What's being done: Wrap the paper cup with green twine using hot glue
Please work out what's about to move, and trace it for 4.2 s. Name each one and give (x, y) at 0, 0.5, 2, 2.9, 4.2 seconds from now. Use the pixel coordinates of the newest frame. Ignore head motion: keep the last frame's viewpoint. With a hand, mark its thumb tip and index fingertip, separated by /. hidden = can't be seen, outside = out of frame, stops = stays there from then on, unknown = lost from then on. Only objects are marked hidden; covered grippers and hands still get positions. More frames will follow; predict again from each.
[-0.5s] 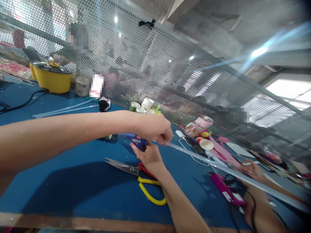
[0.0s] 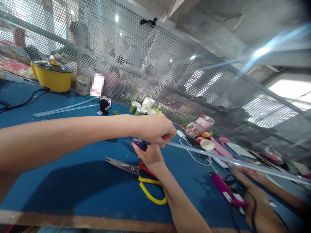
paper cup wrapped in green twine: (102, 130) (102, 130) (128, 148) (110, 134) (110, 133)
blue hot glue gun: (139, 142) (140, 141) (152, 134) (142, 140) (142, 141)
long translucent glue stick: (219, 157) (217, 164) (199, 159) (201, 157) (202, 160)
left hand: (161, 142)/(161, 142) (158, 140)/(164, 132) (120, 156)/(127, 140) (111, 136)/(112, 127) (112, 136)/(112, 127)
right hand: (134, 143)/(135, 144) (134, 143)/(135, 145) (142, 138)/(140, 138) (136, 146)/(139, 151) (136, 146)/(138, 150)

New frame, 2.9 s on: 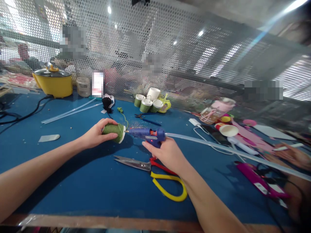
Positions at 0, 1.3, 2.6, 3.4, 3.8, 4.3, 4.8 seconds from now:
long translucent glue stick: (224, 148) (225, 151) (227, 154) (230, 156) (227, 154) (227, 153) (229, 155)

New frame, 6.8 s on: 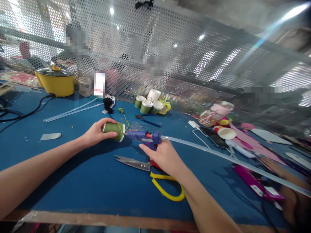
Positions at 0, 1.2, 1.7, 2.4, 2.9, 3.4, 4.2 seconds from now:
paper cup wrapped in green twine: (114, 131) (117, 135) (119, 136) (119, 140) (121, 143) stops
blue hot glue gun: (147, 138) (148, 129) (152, 130) stops
long translucent glue stick: (224, 155) (185, 134) (181, 134) stops
left hand: (117, 134)/(116, 124) (118, 143)/(118, 128) (119, 146)/(123, 130) (124, 143)/(120, 132) (124, 150)/(122, 135) (123, 151)/(123, 134) (122, 153)/(124, 135)
right hand: (141, 143)/(145, 148) (148, 129)/(152, 133) (124, 134)/(127, 136) (136, 125)/(135, 122) (134, 126)/(133, 124) (132, 130)/(131, 128) (131, 132)/(130, 129)

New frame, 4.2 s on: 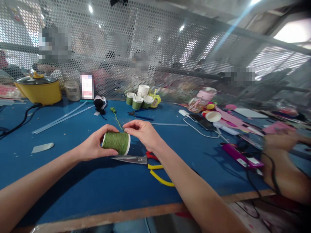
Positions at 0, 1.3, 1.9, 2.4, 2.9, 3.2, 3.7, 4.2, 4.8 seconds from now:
paper cup wrapped in green twine: (116, 142) (115, 137) (117, 142) (116, 143) (114, 140) (112, 139) (111, 137) (109, 136) (108, 135)
blue hot glue gun: (144, 125) (144, 125) (144, 125) (144, 125) (144, 125) (142, 126) (145, 118) (142, 124) (140, 130)
long translucent glue stick: (170, 124) (170, 124) (170, 124) (170, 124) (170, 124) (173, 124) (160, 117) (180, 118) (192, 124)
green twine strand: (120, 123) (120, 121) (119, 123) (113, 121) stops
left hand: (118, 151)/(118, 134) (118, 143)/(117, 126) (121, 147)/(119, 130) (120, 144)/(114, 135) (119, 139)/(118, 132) (117, 136)/(117, 131) (115, 135)/(115, 128) (113, 130)/(112, 128) (112, 130)/(111, 128)
right hand: (124, 130)/(123, 127) (122, 132)/(125, 136) (124, 130)/(128, 135) (113, 129)/(116, 131) (146, 119)/(147, 123) (146, 133)/(146, 131) (148, 124)/(148, 127) (143, 135)/(141, 137) (139, 138)/(141, 140)

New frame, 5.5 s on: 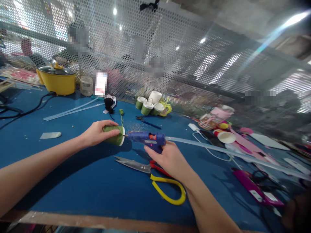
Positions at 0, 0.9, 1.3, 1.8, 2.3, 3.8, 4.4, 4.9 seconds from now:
long translucent glue stick: (225, 150) (228, 156) (230, 156) (234, 156) (235, 156) (231, 158) (230, 157) (233, 159)
left hand: (120, 131)/(118, 127) (119, 133)/(119, 127) (120, 138)/(122, 128) (119, 139)/(122, 129) (120, 141)/(123, 130) (120, 133)/(120, 127) (120, 132)/(119, 126) (120, 136)/(121, 127)
right hand: (146, 146)/(154, 154) (148, 145)/(153, 154) (148, 142)/(152, 150) (148, 141)/(146, 142) (147, 141)/(146, 141) (147, 144)/(148, 150) (146, 145)/(145, 149) (147, 142)/(145, 141)

